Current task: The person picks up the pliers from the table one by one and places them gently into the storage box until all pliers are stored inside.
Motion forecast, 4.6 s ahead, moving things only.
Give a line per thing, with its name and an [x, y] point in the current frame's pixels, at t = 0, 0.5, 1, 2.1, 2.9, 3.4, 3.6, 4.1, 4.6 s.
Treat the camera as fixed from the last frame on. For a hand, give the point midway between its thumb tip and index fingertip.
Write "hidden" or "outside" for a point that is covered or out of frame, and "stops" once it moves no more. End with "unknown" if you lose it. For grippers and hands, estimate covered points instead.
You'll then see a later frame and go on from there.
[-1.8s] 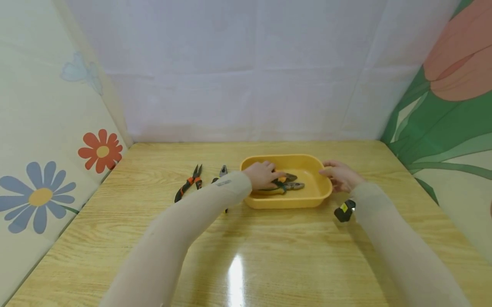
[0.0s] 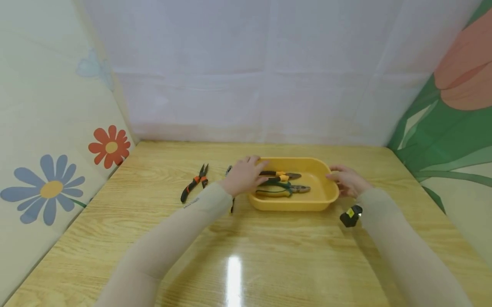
left hand: [273, 171] [263, 172] [253, 172] [233, 177] [222, 181] [216, 185] [213, 186] stops

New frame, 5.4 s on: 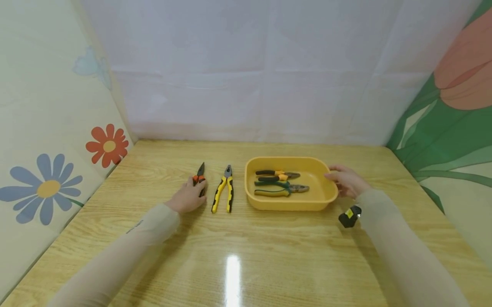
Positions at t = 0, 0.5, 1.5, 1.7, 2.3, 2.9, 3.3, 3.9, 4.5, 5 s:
red and black needle-nose pliers: [198, 180] [197, 178] [196, 174] [196, 174] [200, 173] [210, 174] [217, 173] [226, 174] [234, 177] [244, 179]
left hand: [210, 190] [205, 190] [203, 184] [204, 182] [206, 183] [215, 185] [223, 186] [231, 187] [240, 189] [248, 192]

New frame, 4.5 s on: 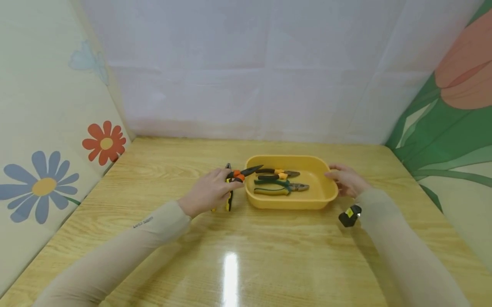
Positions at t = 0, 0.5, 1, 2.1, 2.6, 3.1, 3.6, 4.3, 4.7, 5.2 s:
red and black needle-nose pliers: [237, 176] [247, 178] [252, 178] [264, 179] [270, 179] [277, 183] [282, 186] [285, 188] [286, 190] [286, 194]
left hand: [240, 188] [247, 191] [252, 190] [265, 190] [271, 191] [278, 197] [284, 198] [286, 199] [288, 199] [280, 193]

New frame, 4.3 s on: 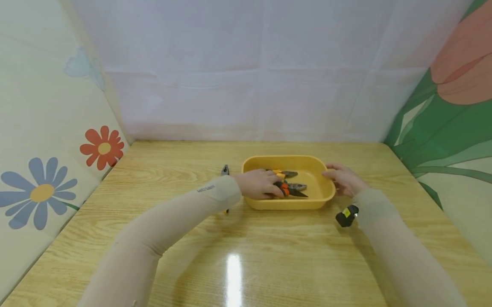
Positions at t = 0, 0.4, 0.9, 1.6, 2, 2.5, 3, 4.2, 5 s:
yellow and black combination pliers: [224, 173] [224, 173] [224, 173] [224, 173] [224, 173] [224, 173] [224, 173] [221, 186] [220, 184]
left hand: [284, 200] [286, 199] [278, 193] [260, 186] [248, 186] [238, 189] [237, 194] [233, 196] [231, 191]

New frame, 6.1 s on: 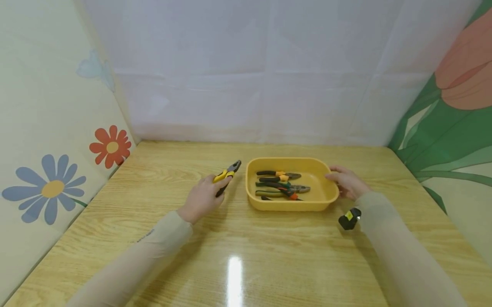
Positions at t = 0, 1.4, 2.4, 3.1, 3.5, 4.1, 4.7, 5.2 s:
yellow and black combination pliers: [224, 178] [243, 175] [254, 173] [263, 172] [268, 173] [280, 176] [289, 178] [290, 179]
left hand: [230, 187] [248, 186] [259, 182] [266, 184] [271, 184] [280, 187] [289, 189] [291, 189]

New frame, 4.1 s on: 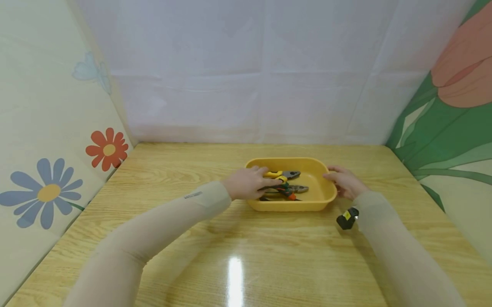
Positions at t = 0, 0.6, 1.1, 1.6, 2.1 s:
yellow and black combination pliers: [278, 177] [287, 179] stops
left hand: [279, 187] [288, 189] stops

